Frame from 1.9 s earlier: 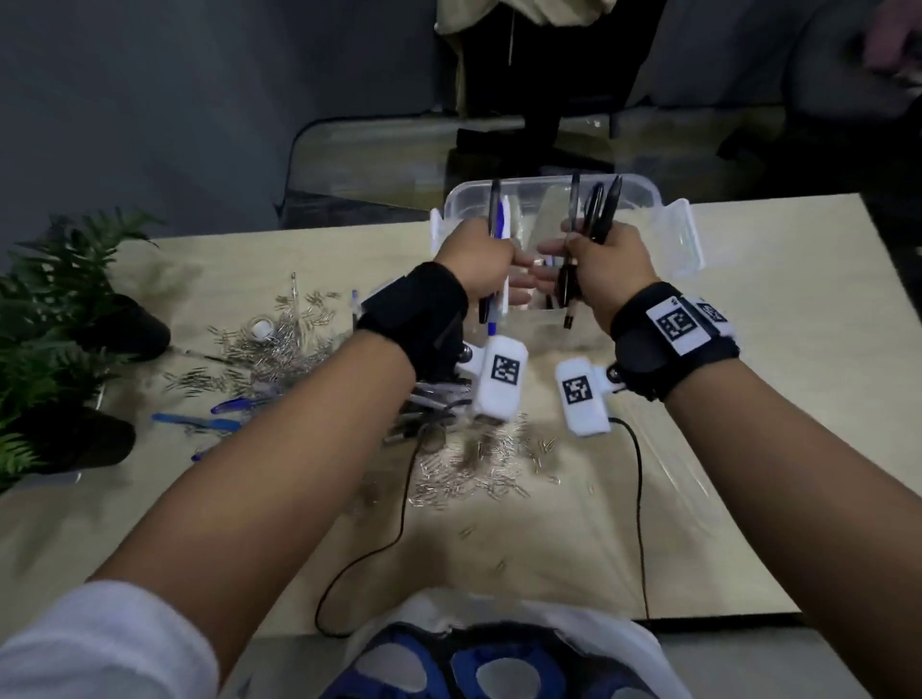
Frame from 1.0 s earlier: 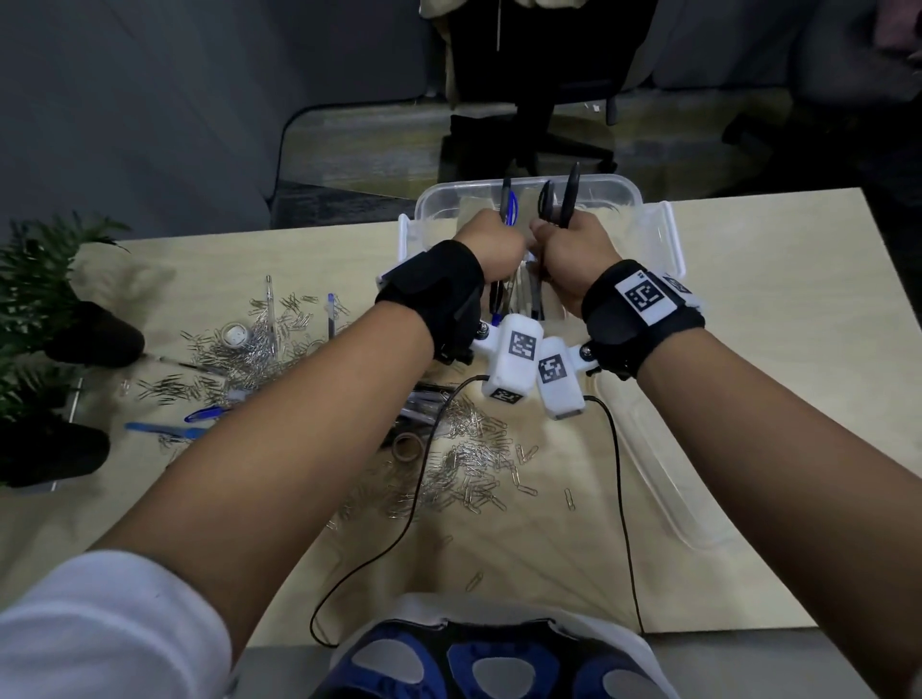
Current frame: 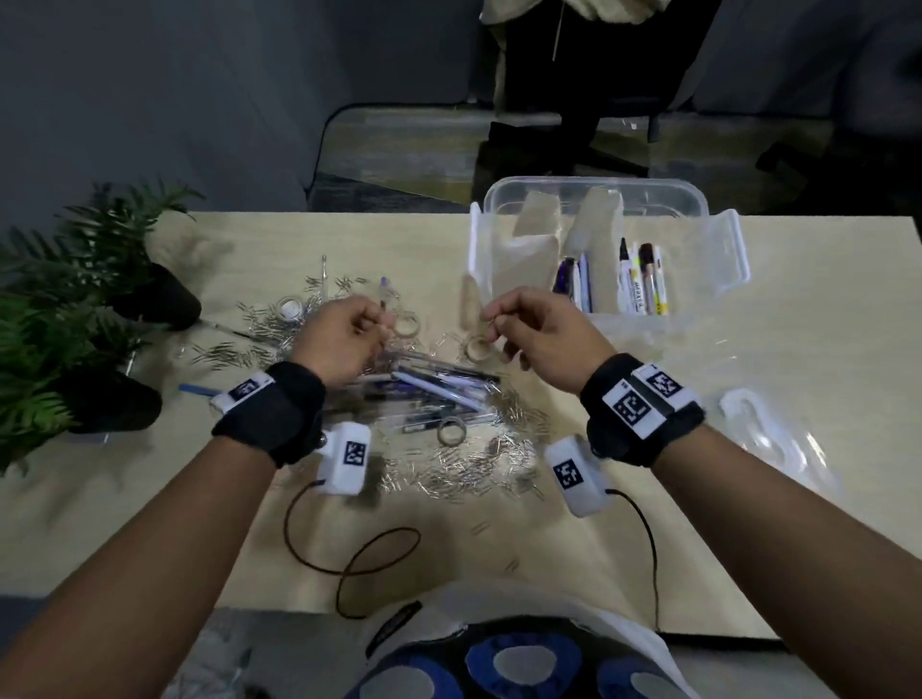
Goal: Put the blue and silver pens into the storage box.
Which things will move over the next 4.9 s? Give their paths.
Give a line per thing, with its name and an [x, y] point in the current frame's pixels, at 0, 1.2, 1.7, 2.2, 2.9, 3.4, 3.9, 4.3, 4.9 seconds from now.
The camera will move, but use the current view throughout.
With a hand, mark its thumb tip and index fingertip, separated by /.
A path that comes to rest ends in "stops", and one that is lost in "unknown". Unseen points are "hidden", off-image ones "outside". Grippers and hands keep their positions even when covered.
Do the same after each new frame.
bunch of blue pens: [216, 393] [216, 393] [216, 393] [216, 393] [239, 398] [238, 407] [227, 407] [251, 405] [256, 406]
bunch of silver and white pens: hidden [356, 413] [358, 370] [382, 368] [352, 371] [355, 370] [358, 375] [417, 370] [417, 391]
left hand: [384, 331]/[393, 332] [276, 438]/[284, 433] [260, 410]/[257, 399] [275, 367]/[275, 377] [204, 402]/[222, 390] [216, 415]/[226, 406] [218, 414]/[206, 419] [240, 414]/[233, 408] [244, 418]/[244, 407]
right hand: [502, 320]/[489, 322] [364, 409]/[371, 403] [360, 385]/[349, 381] [370, 386]/[364, 390] [350, 377]/[353, 375] [355, 381]/[357, 373] [354, 387]/[368, 382] [410, 386]/[412, 370] [412, 411]/[414, 389]

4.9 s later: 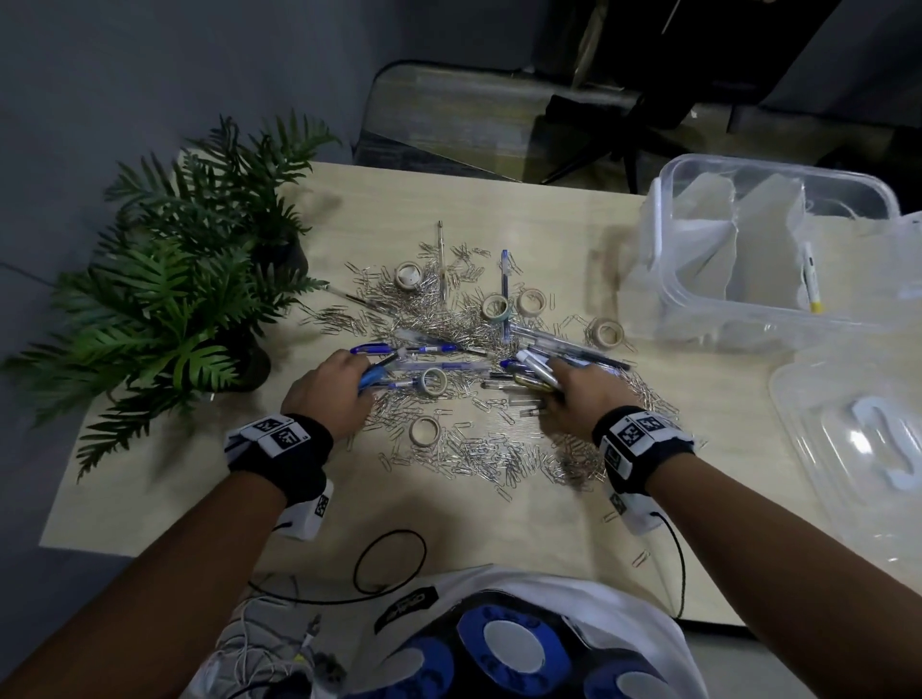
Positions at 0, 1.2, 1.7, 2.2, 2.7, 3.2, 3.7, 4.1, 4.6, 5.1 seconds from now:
bunch of blue pens: [372, 375] [608, 280] [787, 241] [766, 259] [739, 276] [739, 276] hidden hidden hidden hidden
bunch of silver and white pens: [543, 372] [686, 305] [825, 246] [770, 264] [748, 284] [748, 284] hidden hidden hidden hidden
bunch of clear silver pens: hidden hidden hidden hidden hidden [551, 409] [551, 409] [545, 403] [517, 361] [554, 404]
bunch of blue and white pens: hidden [607, 372] [607, 372] [607, 372] [607, 372] [607, 372] [573, 371] [569, 366] [572, 377] [606, 372]
left hand: [370, 386]/[366, 375] [634, 271]/[630, 286] [803, 246]/[819, 238] [808, 235]/[774, 232] [761, 213]/[766, 224] [544, 378]/[558, 383] [533, 410]/[533, 403] [531, 403]/[528, 399] [527, 341]/[531, 347] [556, 409]/[558, 393]
right hand: [547, 393]/[544, 370] [686, 303]/[661, 296] [813, 265]/[800, 240] [800, 230]/[779, 221] [822, 259]/[824, 230] [642, 375]/[631, 375] [621, 412]/[601, 405] [606, 393]/[599, 383] [612, 383]/[610, 377] [656, 371]/[654, 361]

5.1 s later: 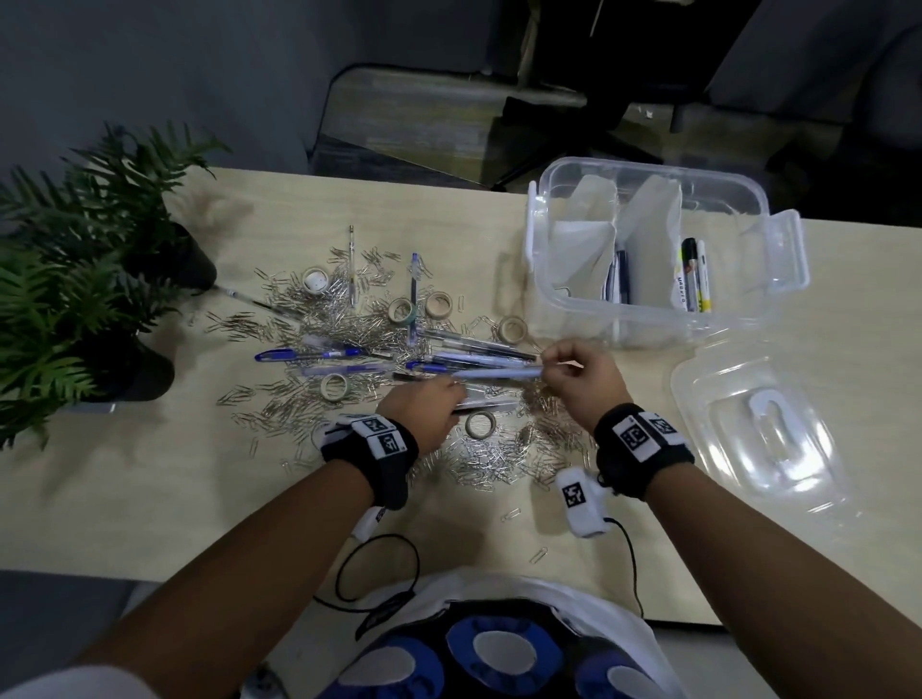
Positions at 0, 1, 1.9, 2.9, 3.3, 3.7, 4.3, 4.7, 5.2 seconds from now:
bunch of clear silver pens: [461, 405] [430, 383] [395, 374] [536, 263] [620, 236] [620, 234] [615, 279] stops
bunch of blue and white pens: [493, 373] [482, 360] [477, 351] [636, 271] [657, 264] [688, 237] [619, 249] stops
left hand: [455, 410]/[461, 394] [420, 387]/[422, 378] [386, 398]/[381, 396] [561, 261]/[577, 250] [646, 245]/[645, 252] [645, 228]/[642, 230] [632, 215]/[649, 221] [608, 219]/[621, 226] [348, 322]/[362, 319]
right hand: [548, 371]/[543, 361] [482, 368]/[482, 361] [482, 369]/[495, 367] [651, 248]/[641, 237] [671, 246]/[653, 240] [704, 198]/[709, 170] [694, 196]/[684, 185] [657, 247]/[640, 243] [482, 332]/[473, 337]

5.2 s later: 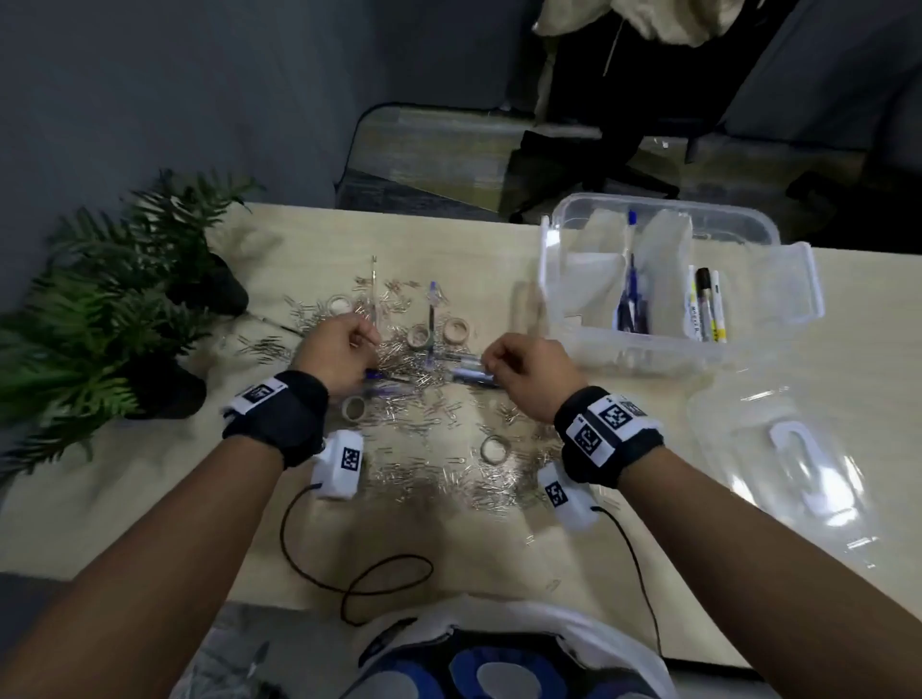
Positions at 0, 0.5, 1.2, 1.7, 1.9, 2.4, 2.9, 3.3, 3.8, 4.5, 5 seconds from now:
bunch of blue-capped clear pens: [377, 378] [317, 384] [312, 382] [318, 387] [313, 386] [333, 384] [383, 391] [428, 395] [444, 383] [469, 359] [592, 272]
bunch of silver and dark blue pens: [473, 372] [468, 376] [459, 384] [467, 383] [469, 382] [472, 383] [481, 385] [524, 386] [510, 398] [522, 358] [682, 281]
left hand: [368, 348]/[381, 346] [315, 387]/[329, 379] [330, 391]/[330, 384] [327, 401]/[324, 390] [315, 400]/[313, 391] [346, 394]/[314, 408] [400, 394]/[400, 399] [433, 407]/[425, 400] [443, 389]/[436, 389] [496, 348]/[504, 350] [602, 248]/[612, 264]
right hand: [495, 359]/[486, 364] [493, 380]/[489, 368] [475, 380]/[484, 376] [485, 378]/[488, 374] [486, 375]/[497, 372] [482, 389]/[490, 383] [489, 409]/[503, 392] [532, 411]/[536, 393] [527, 419]/[528, 410] [517, 390]/[519, 382] [662, 285]/[663, 278]

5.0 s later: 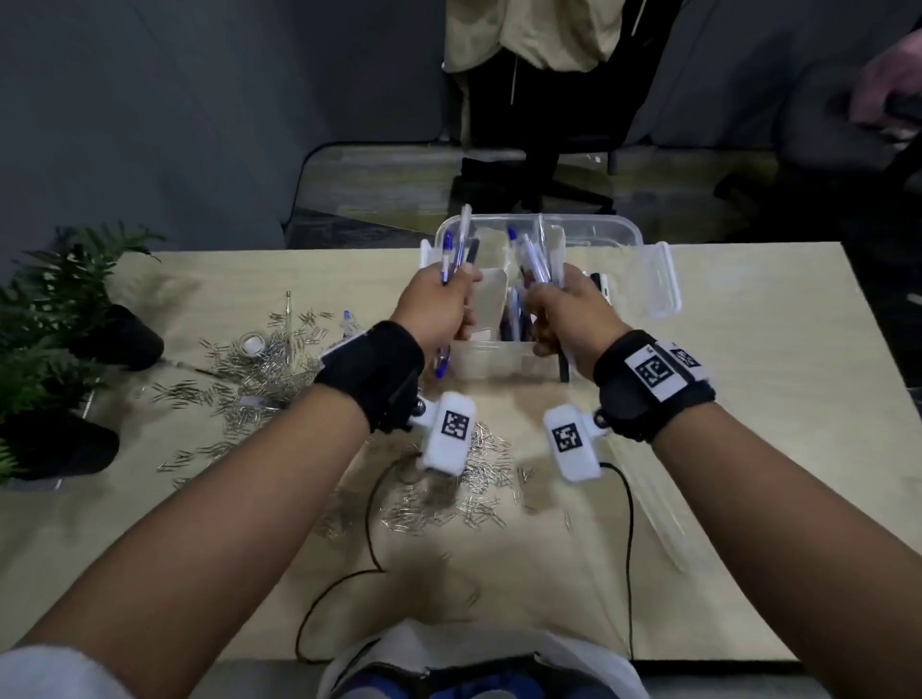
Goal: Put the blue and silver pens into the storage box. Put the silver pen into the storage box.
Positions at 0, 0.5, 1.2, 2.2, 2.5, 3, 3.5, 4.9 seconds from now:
bunch of blue-capped clear pens: [452, 288] [503, 269] [513, 313] hidden hidden hidden hidden hidden
bunch of silver and dark blue pens: [546, 288] [565, 272] [528, 315] hidden hidden hidden hidden hidden
clear pen with black tip: [273, 404] [273, 404] [273, 404] [273, 404] [276, 408] [223, 390] [238, 321] [268, 378]
blue ballpoint pen: [345, 351] [345, 351] [345, 351] [345, 351] [345, 348] [333, 369] [322, 354] [367, 378]
slim silver pen: [288, 324] [288, 324] [288, 324] [288, 324] [288, 324] [288, 324] [288, 327] [304, 379]
small teal tape roll: [332, 365] [332, 365] [332, 365] [332, 365] [332, 365] [317, 372] [304, 367] [324, 359]
left hand: [465, 265]/[482, 279] [520, 272]/[511, 278] [478, 275]/[495, 277] [243, 395]/[267, 390] [247, 403]/[271, 391] [231, 376]/[229, 359] [259, 313]/[260, 322] [291, 376]/[296, 393]
right hand: [527, 294]/[531, 287] [546, 269]/[556, 258] [531, 285]/[518, 280] [348, 371]/[347, 379] [336, 385]/[353, 381] [343, 381]/[355, 375] [324, 319]/[324, 322] [340, 340]/[336, 359]

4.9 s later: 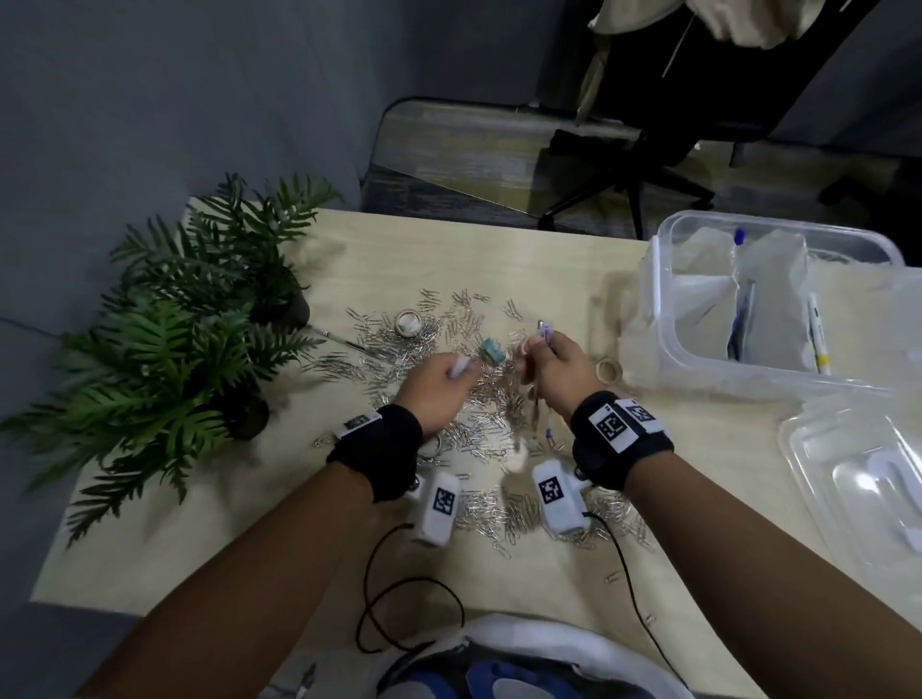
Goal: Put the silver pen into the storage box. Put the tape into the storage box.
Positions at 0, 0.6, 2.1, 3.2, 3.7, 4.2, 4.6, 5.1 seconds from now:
clear pen with black tip: [458, 369] [360, 352] [745, 303] hidden hidden hidden hidden hidden
blue ballpoint pen: [546, 378] [555, 387] [826, 328] hidden hidden hidden hidden hidden
slim silver pen: [461, 366] [363, 347] [709, 292] hidden hidden hidden hidden hidden
thin clear and black pen: [349, 343] [346, 342] [719, 306] hidden hidden hidden hidden hidden
left hand: [477, 368]/[476, 386] [347, 361]/[358, 364] [768, 304]/[780, 292] [768, 266]/[763, 248] [757, 247]/[741, 241] [781, 280]/[769, 271] [704, 276]/[698, 287] [450, 453]/[456, 459]
right hand: [532, 334]/[523, 354] [536, 384]/[540, 395] [810, 332]/[805, 305] [832, 296]/[817, 270] [818, 317]/[798, 310] [810, 319]/[793, 314] [829, 326]/[810, 324] [632, 463]/[616, 459]

